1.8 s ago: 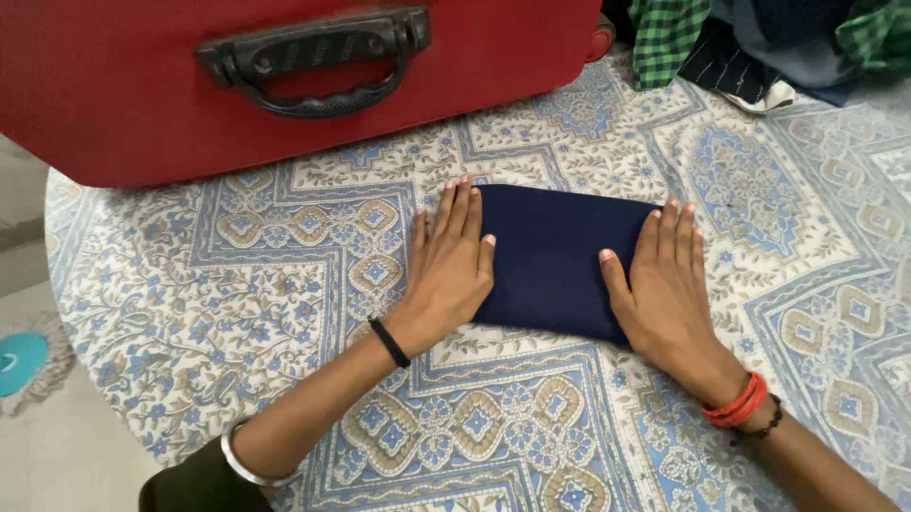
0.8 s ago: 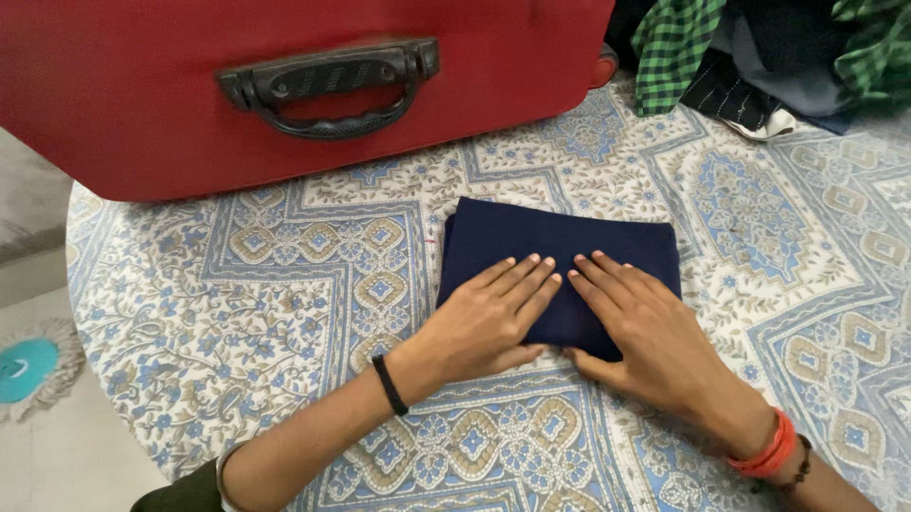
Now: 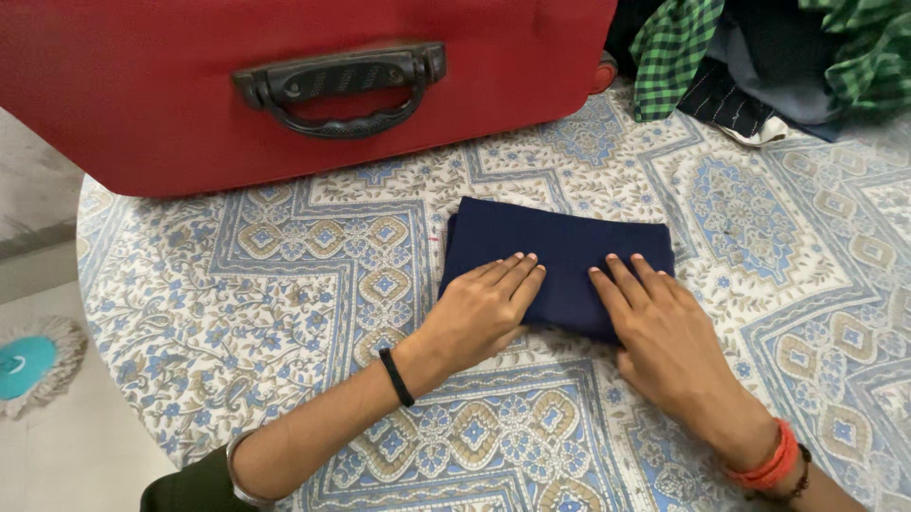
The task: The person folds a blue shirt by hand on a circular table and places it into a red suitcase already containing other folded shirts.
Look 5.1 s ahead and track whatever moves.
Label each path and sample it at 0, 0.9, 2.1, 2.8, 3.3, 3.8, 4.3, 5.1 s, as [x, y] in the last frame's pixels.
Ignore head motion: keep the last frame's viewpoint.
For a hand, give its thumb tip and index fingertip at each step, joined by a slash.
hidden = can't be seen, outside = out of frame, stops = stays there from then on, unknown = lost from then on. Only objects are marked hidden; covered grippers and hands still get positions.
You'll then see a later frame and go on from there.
folded navy blue shirt: [559, 270] [571, 232] [579, 124] [548, 245] [555, 267] stops
left hand: [520, 312]/[536, 266] [599, 223]/[564, 224] [500, 96]/[532, 91] [464, 203]/[470, 212] [465, 200]/[443, 215] [467, 170]/[464, 198] [488, 191]/[484, 177] [519, 230]/[505, 188]
right hand: [632, 339]/[597, 263] [619, 305]/[619, 283] [655, 210]/[662, 219] [633, 295]/[598, 239] [648, 230]/[665, 228] [670, 225]/[673, 225] [644, 237]/[654, 218] [616, 256]/[649, 217]

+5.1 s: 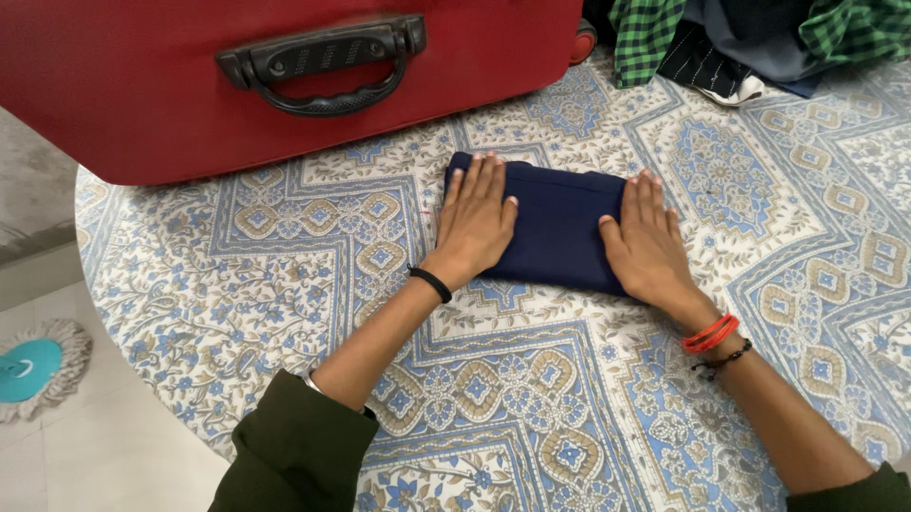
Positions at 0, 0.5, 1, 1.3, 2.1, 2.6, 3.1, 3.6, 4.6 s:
folded navy blue shirt: [554, 228] [554, 228] [549, 231] [551, 227] [559, 202] [571, 209] [561, 214] stops
left hand: [512, 199]/[495, 159] [467, 182]/[441, 151] [465, 182]/[448, 217] [479, 178]/[460, 185] [466, 137]/[486, 152] [480, 166]/[497, 177] [474, 167]/[490, 178] [473, 169]/[493, 181] [466, 176]/[487, 187]
right hand: [607, 218]/[638, 178] [620, 213]/[666, 186] [620, 221]/[662, 238] [621, 203]/[652, 211] [641, 199]/[628, 202] [656, 193]/[639, 196] [643, 197]/[626, 204] [642, 197]/[622, 203] [647, 208]/[623, 215]

